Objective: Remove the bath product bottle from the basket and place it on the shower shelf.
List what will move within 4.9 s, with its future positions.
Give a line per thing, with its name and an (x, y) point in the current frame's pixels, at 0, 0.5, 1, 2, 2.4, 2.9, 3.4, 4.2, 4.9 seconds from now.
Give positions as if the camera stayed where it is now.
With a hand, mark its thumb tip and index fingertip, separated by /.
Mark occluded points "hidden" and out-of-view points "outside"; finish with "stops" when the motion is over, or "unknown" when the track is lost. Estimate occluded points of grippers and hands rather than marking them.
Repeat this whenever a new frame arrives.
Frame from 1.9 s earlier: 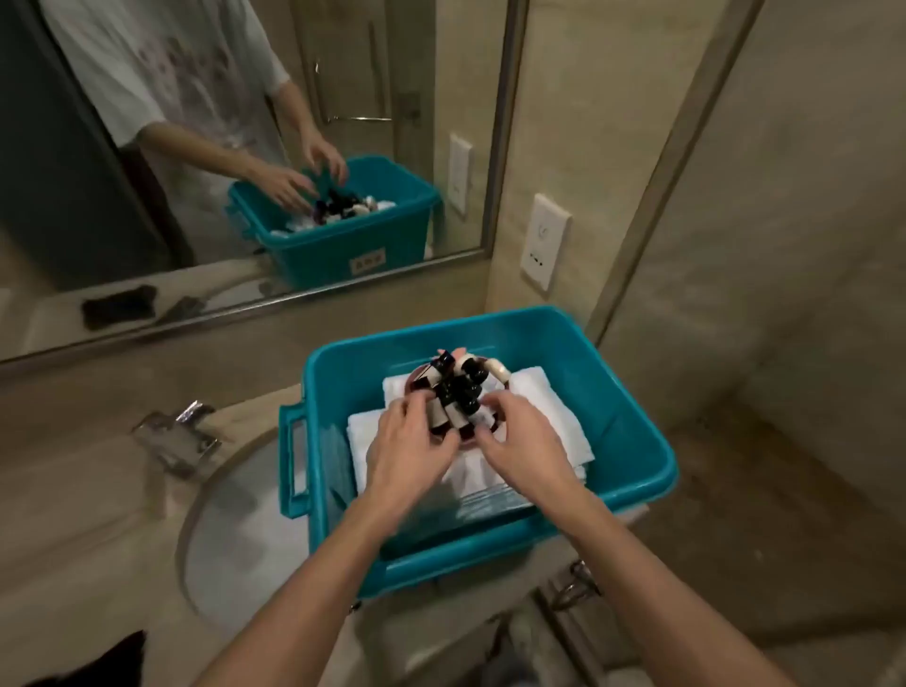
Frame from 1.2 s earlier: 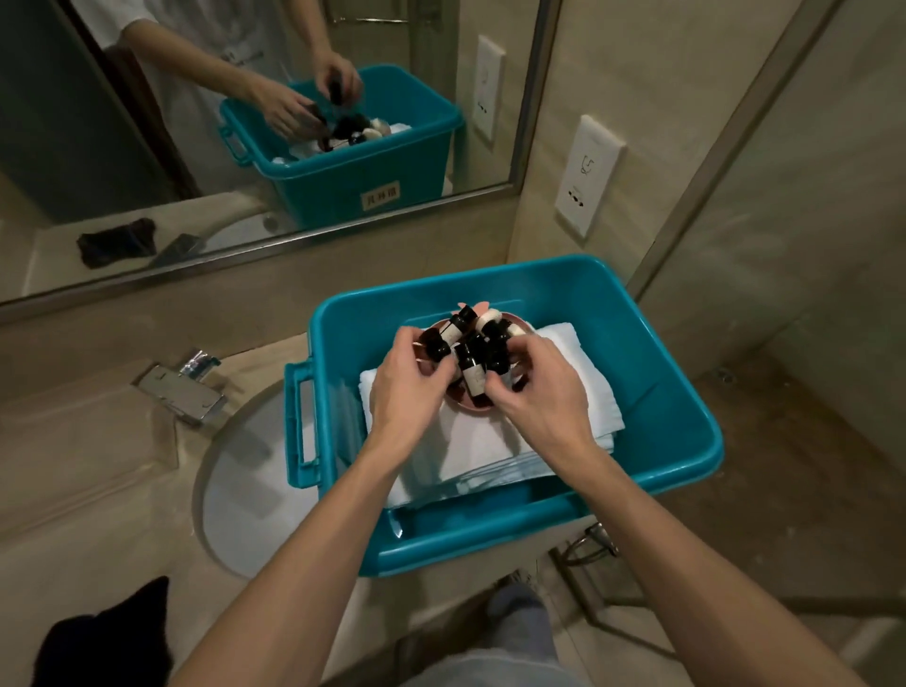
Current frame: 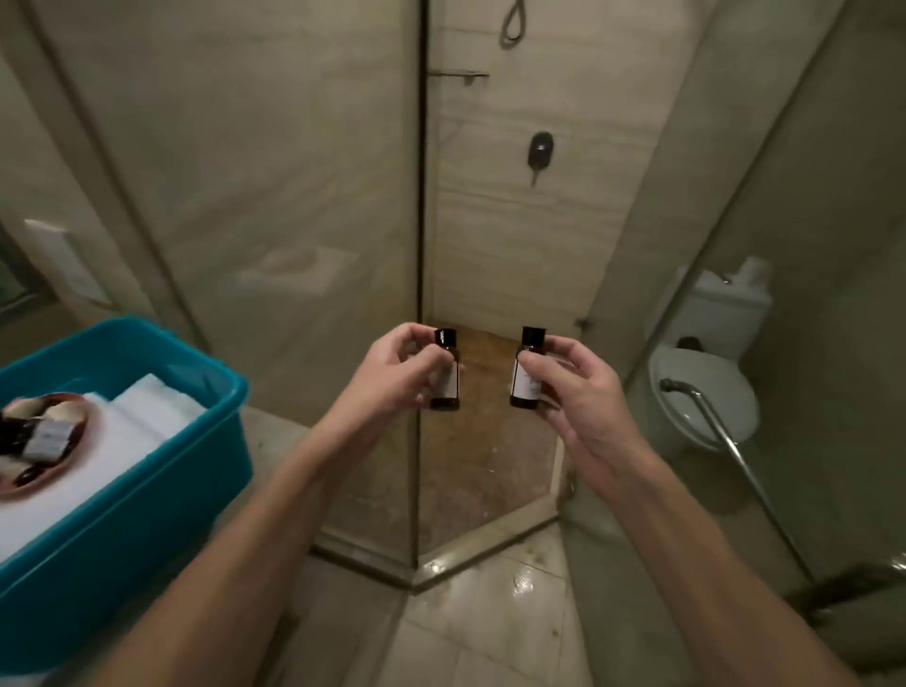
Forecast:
small dark bottle with beige label: (444, 371) (569, 292) (574, 203) (485, 130) (448, 89) (434, 74) (448, 61) stops
small dark bottle with white label: (527, 368) (607, 308) (598, 222) (528, 136) (498, 95) (475, 86) (477, 68) (457, 65) (456, 67)
left hand: (453, 358)/(448, 348) (576, 269)/(581, 266) (579, 186)/(579, 173) (498, 108)/(494, 106) (453, 69)/(452, 65) (433, 52)/(436, 51) (450, 49)/(454, 44) (448, 56)/(449, 54) (451, 65)/(446, 54)
right hand: (520, 357)/(527, 340) (609, 286)/(607, 276) (601, 201)/(597, 201) (532, 112)/(530, 112) (494, 76)/(496, 71) (472, 67)/(475, 64) (475, 54)/(479, 49) (456, 49)/(461, 48) (455, 69)/(462, 69)

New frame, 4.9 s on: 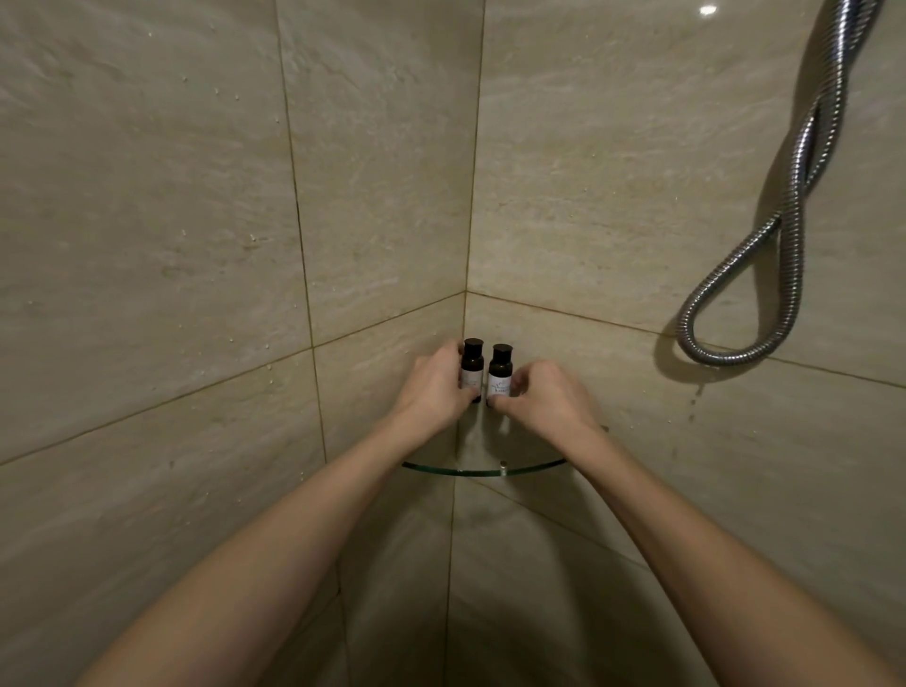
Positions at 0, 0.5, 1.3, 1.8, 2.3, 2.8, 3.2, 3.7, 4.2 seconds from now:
small dark bottle with white label: (500, 375) (497, 370) (517, 373) (520, 375) (513, 377) (513, 377) (513, 377) hidden hidden
left hand: (474, 389)/(466, 354) (472, 377)/(463, 359) (485, 383)/(474, 357) (489, 384)/(477, 360) (439, 399)/(437, 375) (427, 605)/(420, 570) outside outside outside
right hand: (488, 397)/(511, 402) (482, 391)/(504, 401) (505, 397)/(525, 403) (505, 399)/(523, 403) (568, 397)/(579, 429) (585, 572)/(595, 596) outside outside unknown

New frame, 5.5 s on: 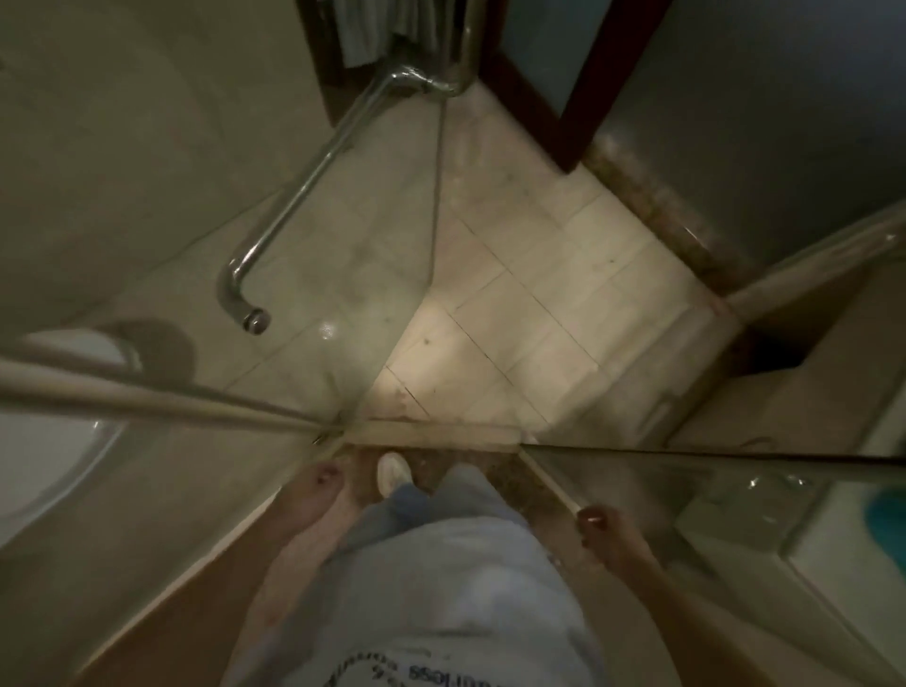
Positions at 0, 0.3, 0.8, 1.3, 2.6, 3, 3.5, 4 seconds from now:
left hand: (335, 491)/(335, 498) (411, 345)/(417, 349) (478, 254)/(483, 258) (615, 176)/(613, 183) outside outside outside outside
right hand: (577, 526)/(577, 528) (569, 498)/(572, 500) (626, 344)/(623, 346) (748, 311)/(742, 316) outside outside outside outside

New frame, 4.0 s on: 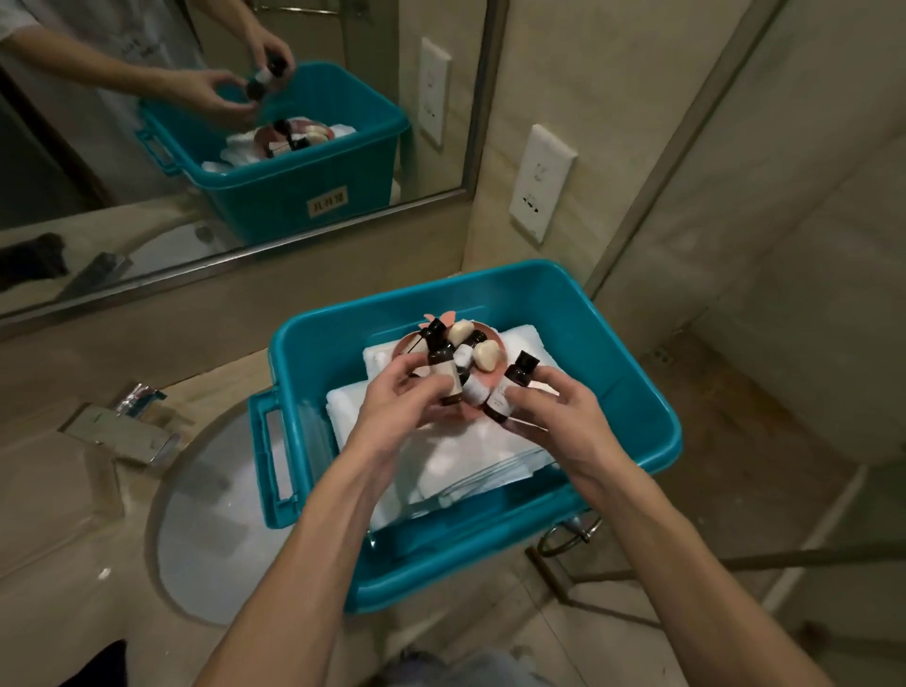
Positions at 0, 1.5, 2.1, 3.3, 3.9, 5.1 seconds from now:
small dark bottle with beige label: (444, 373) outside outside outside outside outside
small dark bottle with white label: (510, 388) outside outside outside outside outside
left hand: (453, 386)/(445, 363) outside outside outside outside outside
right hand: (507, 395)/(507, 377) outside outside outside outside outside

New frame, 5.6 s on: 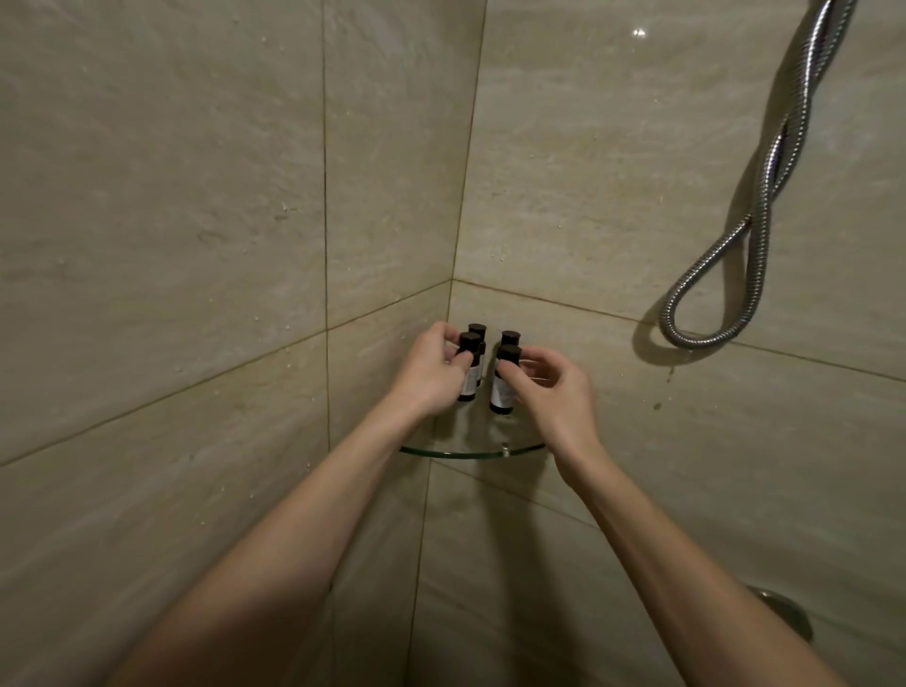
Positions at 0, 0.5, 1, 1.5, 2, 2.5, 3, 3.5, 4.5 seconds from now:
left hand: (467, 350)/(463, 338) (465, 352)/(468, 336) (482, 388)/(465, 352) (469, 377)/(455, 355) (476, 375)/(454, 357) (474, 376)/(447, 354) (441, 592)/(442, 553) outside outside
right hand: (498, 361)/(508, 349) (492, 360)/(509, 351) (484, 395)/(500, 377) (485, 385)/(500, 383) (487, 385)/(505, 382) (501, 382)/(516, 389) (563, 553)/(558, 551) outside unknown

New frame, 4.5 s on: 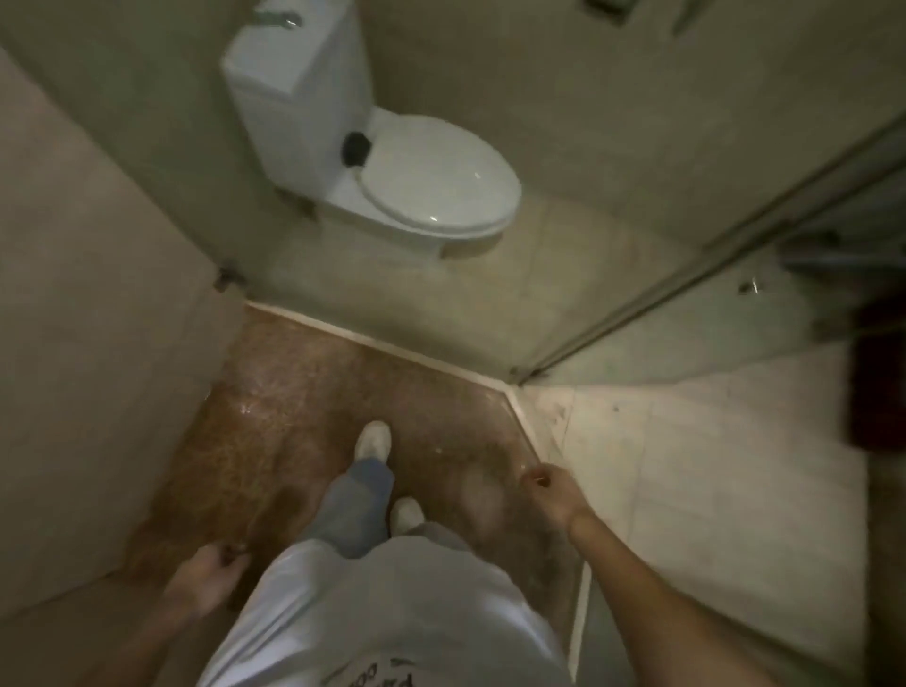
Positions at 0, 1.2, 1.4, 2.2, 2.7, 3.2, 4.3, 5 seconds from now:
left hand: (235, 569)/(236, 571) (611, 408)/(602, 407) (664, 409)/(655, 415) outside outside outside outside outside
right hand: (522, 481)/(522, 489) (695, 609)/(684, 606) (784, 592)/(771, 588) (868, 593)/(834, 588) outside outside outside outside

